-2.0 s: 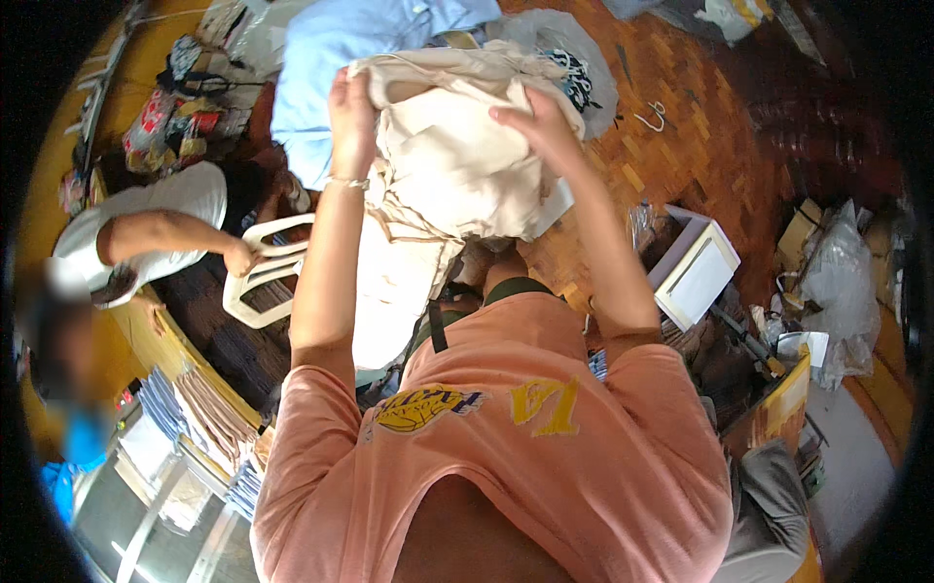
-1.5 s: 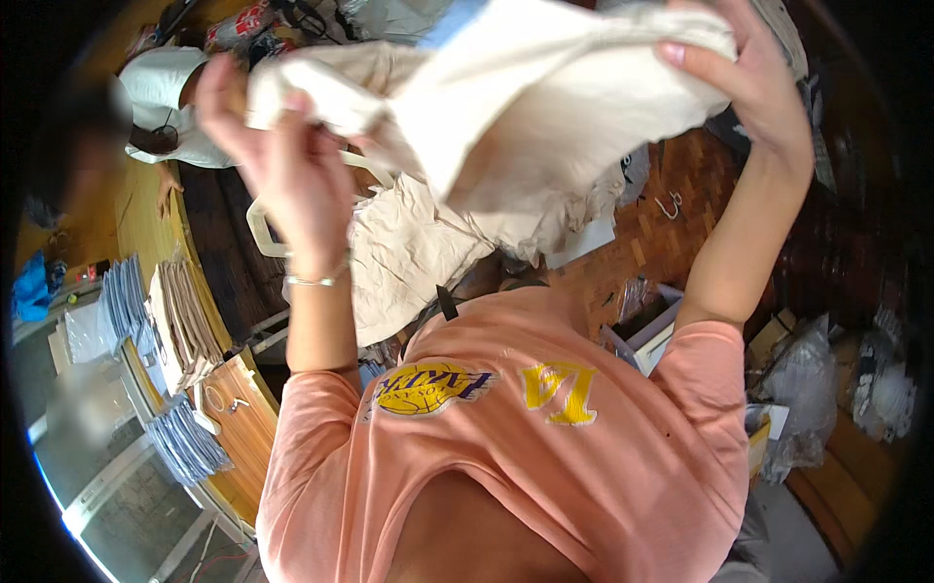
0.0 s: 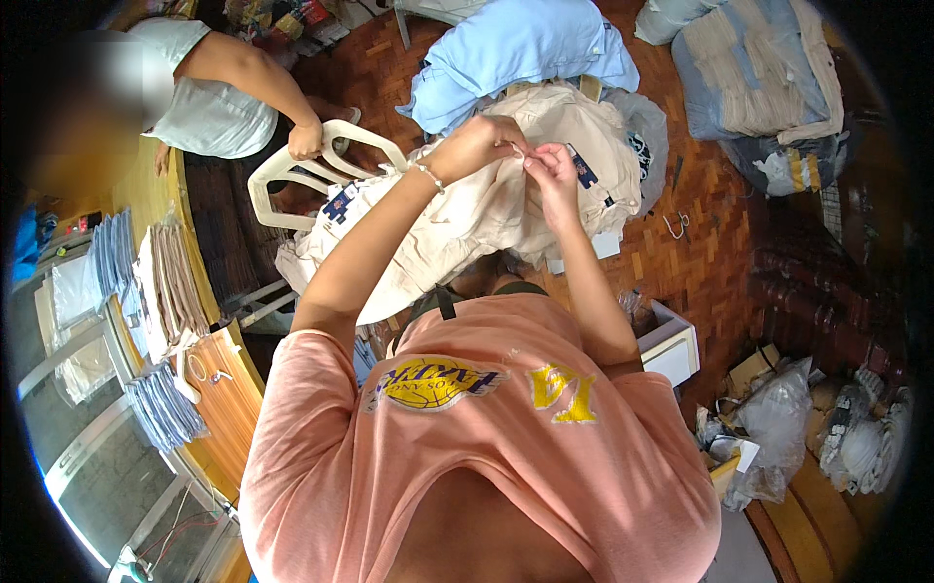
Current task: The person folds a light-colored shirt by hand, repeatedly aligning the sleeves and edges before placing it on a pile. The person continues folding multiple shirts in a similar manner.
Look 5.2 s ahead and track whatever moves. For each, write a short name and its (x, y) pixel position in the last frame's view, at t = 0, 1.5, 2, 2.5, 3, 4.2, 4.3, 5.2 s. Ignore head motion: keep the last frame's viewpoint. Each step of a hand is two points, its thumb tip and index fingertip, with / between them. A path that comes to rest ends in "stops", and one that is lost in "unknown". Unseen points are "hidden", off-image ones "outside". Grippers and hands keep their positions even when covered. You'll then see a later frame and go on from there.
cream button-up shirt: (482, 204) (547, 208) (537, 219) (530, 222) (533, 225) (558, 178) (557, 174) (505, 197)
left hand: (516, 155)/(524, 149) (529, 175)/(524, 168) (518, 188)/(517, 178) (515, 194)/(513, 184) (514, 195)/(511, 186) (518, 187)/(510, 195) (515, 179)/(517, 185) (447, 227)/(442, 228)
right hand: (526, 162)/(535, 149) (578, 172)/(581, 161) (571, 190)/(574, 179) (567, 196)/(568, 185) (567, 200)/(567, 189) (622, 161)/(620, 157) (630, 148)/(626, 144) (572, 199)/(577, 207)

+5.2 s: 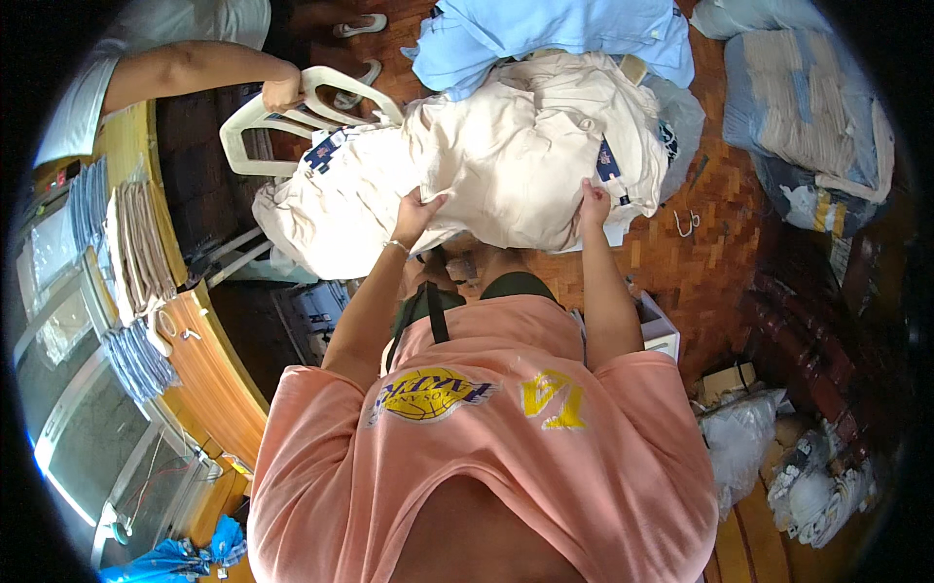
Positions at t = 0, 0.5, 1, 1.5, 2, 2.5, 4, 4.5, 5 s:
cream button-up shirt: (508, 168) (488, 172) (390, 193) (287, 230) (247, 198) (363, 206) (373, 194) stops
cream button-up shirt: (620, 124) (620, 124) (620, 124) (620, 124) (620, 124) (620, 124) (651, 165) (670, 281) (646, 283)
left hand: (437, 194)/(432, 193) (387, 173)/(400, 176) (207, 248)/(224, 220) (145, 297)/(151, 280) (135, 278)/(144, 264) (294, 273)/(298, 278) (600, 162)/(607, 152) (576, 90)/(602, 85) (393, 162)/outside
right hand: (583, 181)/(587, 190) (613, 181)/(595, 166) (626, 148)/(590, 123) (510, 100)/(472, 93) (391, 31)/(397, 31) (480, 196)/(491, 173) (565, 220)/(573, 203) (682, 197)/(681, 183) unknown

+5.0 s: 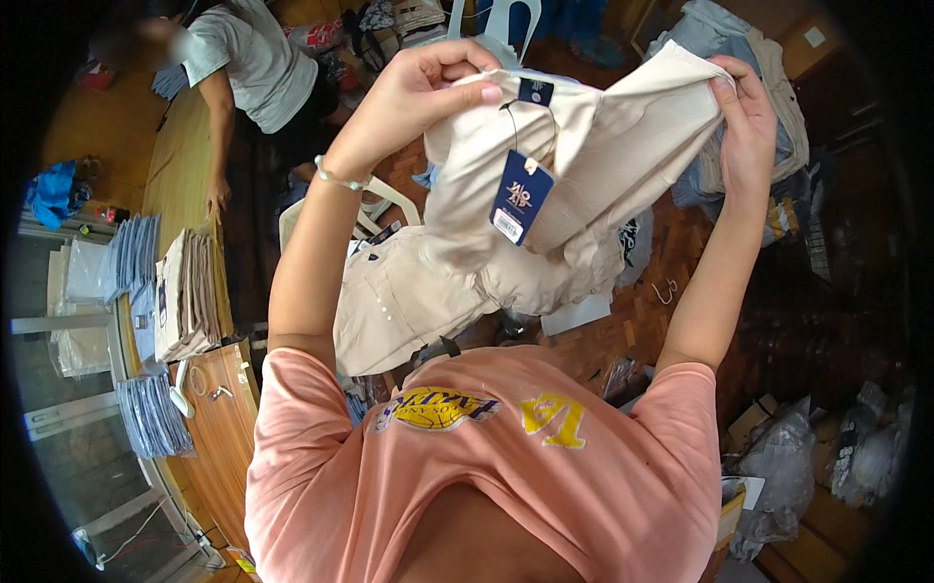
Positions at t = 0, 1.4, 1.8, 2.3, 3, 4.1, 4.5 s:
cream button-up shirt: (569, 175) (526, 226) (517, 243) (520, 255) (513, 242) (511, 253) (506, 259)
left hand: (496, 94)/(502, 80) (504, 168)/(503, 173) (499, 223)/(495, 222) (499, 234)/(497, 231) (487, 193)/(481, 190) (483, 234)/(483, 227) (482, 238)/(483, 230)
right hand: (716, 77)/(705, 61) (547, 210)/(547, 199) (533, 213)/(530, 224) (520, 221)/(519, 213) (515, 211)/(515, 206) (528, 231)/(531, 225) (526, 238)/(528, 234)

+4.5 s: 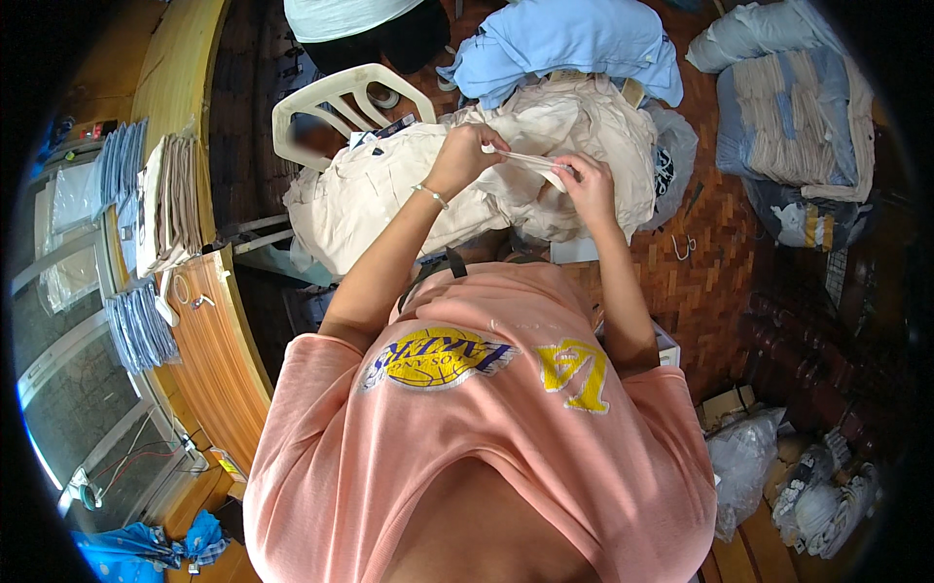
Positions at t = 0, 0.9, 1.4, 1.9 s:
cream button-up shirt: (528, 197) (547, 163) (521, 145) (586, 162)
left hand: (504, 159)/(506, 149) (534, 146)/(546, 141) (485, 164)/(485, 188) (497, 144)/(504, 148)
right hand: (556, 169)/(560, 164) (567, 153)/(573, 141) (591, 140)/(585, 139) (721, 152)/(714, 146)

